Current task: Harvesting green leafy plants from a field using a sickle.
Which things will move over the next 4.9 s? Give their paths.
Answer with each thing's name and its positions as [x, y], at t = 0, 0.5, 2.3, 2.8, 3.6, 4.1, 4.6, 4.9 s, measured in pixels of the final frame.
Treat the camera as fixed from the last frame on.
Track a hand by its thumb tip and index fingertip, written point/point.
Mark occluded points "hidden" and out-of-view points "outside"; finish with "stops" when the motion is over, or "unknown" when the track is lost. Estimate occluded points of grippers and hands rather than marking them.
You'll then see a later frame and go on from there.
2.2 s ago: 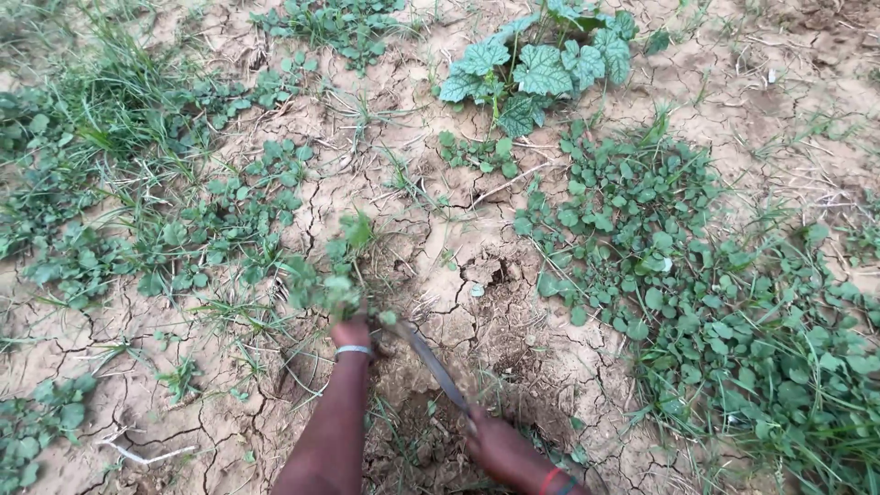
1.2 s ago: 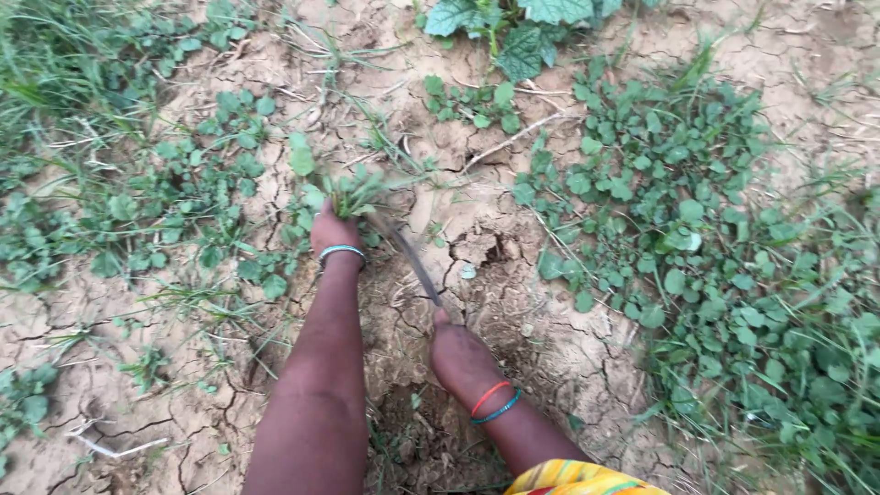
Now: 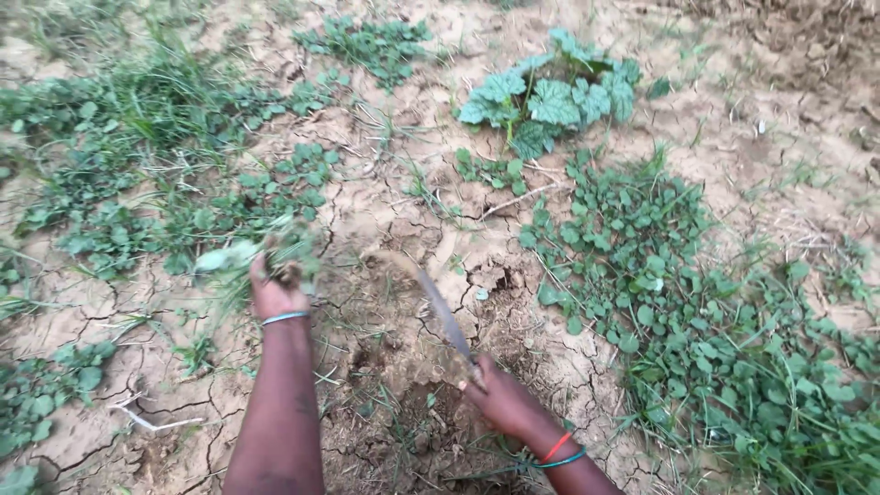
curved metal sickle: [441, 309] [525, 247] outside [642, 450] [682, 403] [676, 388] [684, 444] [668, 395]
bunch of leafy greens: [268, 258] [413, 237] [634, 363] [625, 388] [592, 244] [584, 307] [574, 318] [575, 321]
left hand: [259, 253]/[268, 242] [400, 224]/[403, 219] [652, 422]/[628, 366] [620, 418]/[631, 397] [587, 275]/[586, 250] [582, 335]/[572, 325] [585, 349]/[575, 339] [581, 351]/[570, 345]
right hand: [463, 386]/[478, 368] [550, 326]/[567, 302] outside outside/[663, 484] [678, 470]/[693, 455] [679, 450]/[683, 431] outside [664, 447]/[675, 424]

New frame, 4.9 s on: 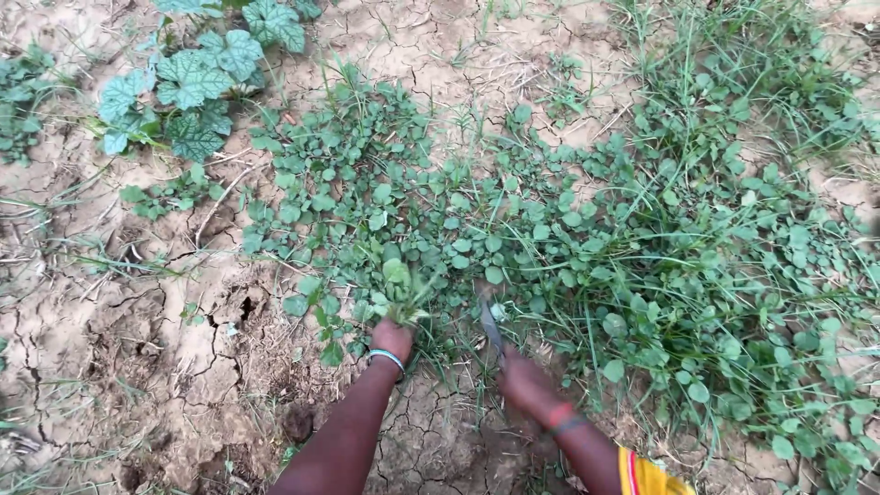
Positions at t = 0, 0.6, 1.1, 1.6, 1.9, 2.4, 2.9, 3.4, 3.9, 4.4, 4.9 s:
curved metal sickle: [490, 325] [520, 370] [535, 383] [542, 280] [489, 301] [443, 292] [421, 298] [399, 292] [415, 300] [409, 301] [419, 306]
bunch of leafy greens: [397, 293] [440, 268] [455, 273] [289, 285] [215, 341] [286, 325] [275, 323] [275, 324] [289, 323] stops
left hand: [415, 319]/[406, 317] [451, 294]/[450, 276] [475, 320]/[473, 283] [296, 321]/[292, 318] [251, 360]/[240, 372] [303, 343]/[278, 347] [295, 343]/[275, 346] [294, 341]/[273, 348] [309, 345]/[278, 345] [298, 348]/[278, 350] [302, 352]/[280, 344]
right hand: [501, 378]/[507, 346] [544, 472]/[550, 438] [577, 463]/[573, 439] [580, 357]/[596, 351] [527, 363]/[535, 346] [477, 345]/[484, 323] [455, 340]/[452, 330] [437, 326]/[429, 311] [449, 338]/[446, 320] [448, 349]/[442, 325] [454, 354]/[448, 326]

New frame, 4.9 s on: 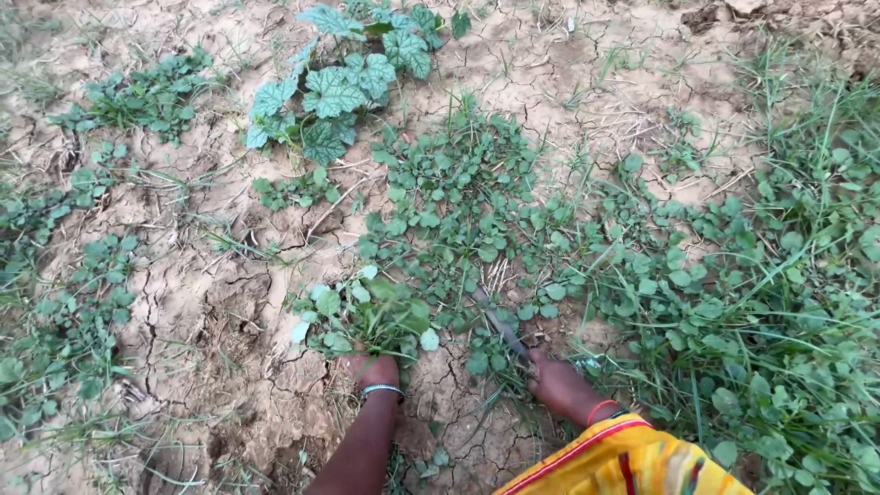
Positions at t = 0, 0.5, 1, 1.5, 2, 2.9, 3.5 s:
curved metal sickle: [502, 329] [523, 361] [533, 371] [530, 381] [550, 335] [527, 316] [488, 303]
bunch of leafy greens: [367, 316] [367, 319] [441, 269] [435, 301] [328, 315] [482, 344] [203, 404]
left hand: [379, 350]/[361, 339] [384, 341]/[367, 338] [491, 327]/[452, 287] [446, 354]/[436, 320] [327, 334]/[310, 322] [489, 383]/[493, 365] [188, 411]/[186, 386]
right hand: [532, 385]/[529, 355] [563, 428]/[560, 399] [577, 436]/[568, 401] [573, 442]/[566, 413] [585, 424]/[592, 401] [552, 404]/[558, 380] [535, 387]/[540, 368]

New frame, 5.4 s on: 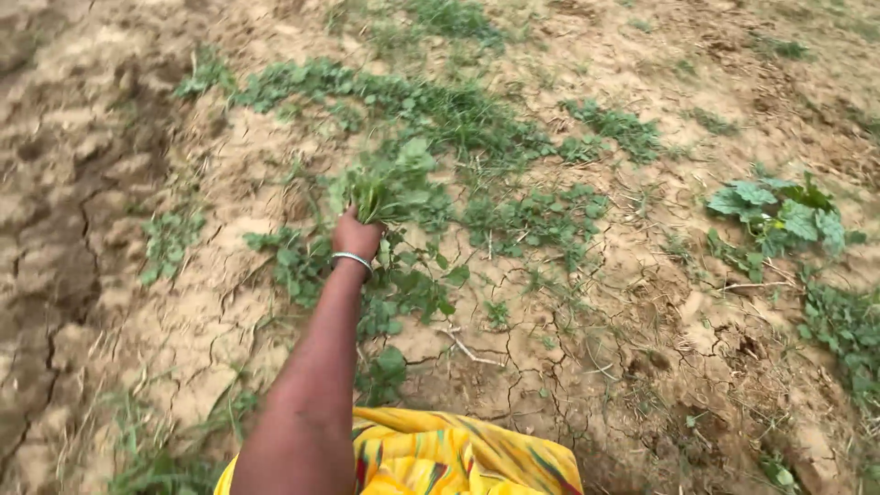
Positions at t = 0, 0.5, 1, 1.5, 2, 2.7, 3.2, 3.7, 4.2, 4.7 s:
curved metal sickle: hidden hidden [410, 349] [356, 361] [355, 370] [378, 380] [408, 349] [369, 367] [374, 366] [356, 374]
bunch of leafy greens: [382, 193] [317, 225] [259, 261] [280, 273] [274, 295] [305, 303] [292, 302] [192, 261] [234, 312] [255, 308]
left hand: [384, 226]/[367, 209] [320, 251]/[309, 229] [249, 289]/[241, 265] [281, 308]/[271, 280] [265, 332]/[252, 313] [322, 336]/[301, 312] [301, 344]/[289, 313] [170, 256]/[176, 249] [249, 333]/[228, 322] [305, 337]/[284, 323]

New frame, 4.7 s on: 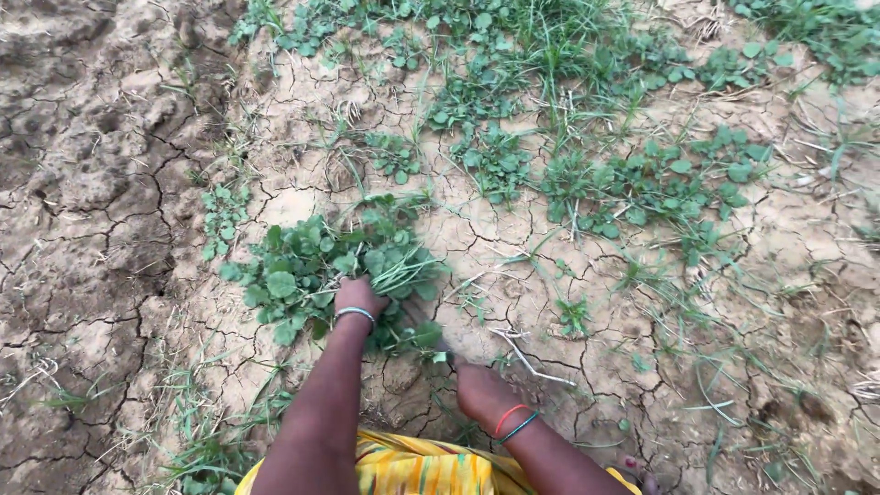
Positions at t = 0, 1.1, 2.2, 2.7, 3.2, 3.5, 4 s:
curved metal sickle: [440, 349] [469, 332] [455, 345] [510, 357] [491, 335] [452, 321] [503, 357]
bunch of leafy greens: [341, 272] [351, 261] [396, 282] [455, 276] [471, 272] [439, 264] [487, 277]
left hand: [389, 302]/[369, 287] [361, 305]/[330, 292] [383, 318]/[369, 300] [450, 314]/[449, 293] [445, 298]/[452, 276] [408, 288]/[409, 264] [463, 306]/[472, 288]
right hand: [473, 379]/[464, 369] [512, 393]/[515, 373] [488, 380]/[484, 374] [541, 386]/[530, 370] [511, 363]/[511, 353] [471, 349]/[467, 336] [527, 394]/[526, 370]

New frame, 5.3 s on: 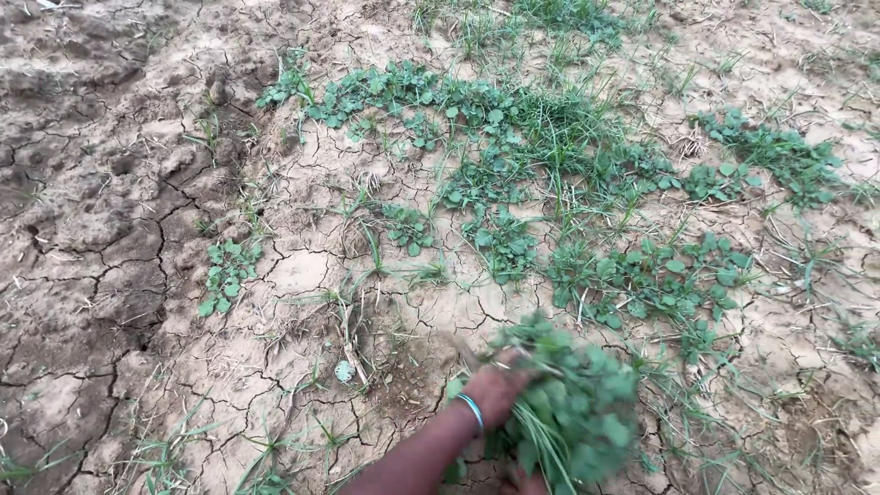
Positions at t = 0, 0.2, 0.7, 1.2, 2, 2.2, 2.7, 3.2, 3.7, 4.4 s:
curved metal sickle: [467, 357] [487, 412] [457, 400] [451, 377] [428, 361] [428, 356] [427, 344] [427, 332] [466, 384] hidden
bunch of leafy greens: [557, 399] [498, 346] [454, 335] [447, 320] [416, 300] [470, 336] [439, 296] [422, 268] [442, 311] [509, 319]
left hand: [503, 389]/[532, 368] [445, 349]/[444, 312] [406, 340]/[409, 317] [403, 320]/[405, 297] [372, 304]/[372, 285] [435, 330]/[449, 312] [396, 293]/[407, 266] [376, 270]/[378, 254] [407, 315]/[404, 298] [462, 316]/[460, 295]
right hand: [508, 473]/[512, 431] [493, 462]/[501, 421] [485, 449]/[480, 413] [467, 423]/[469, 388] [460, 402]/[450, 372] [489, 436]/[488, 402] [451, 370]/[456, 348] [443, 358]/[436, 341] [490, 418]/[485, 396] [516, 378]/[514, 372]

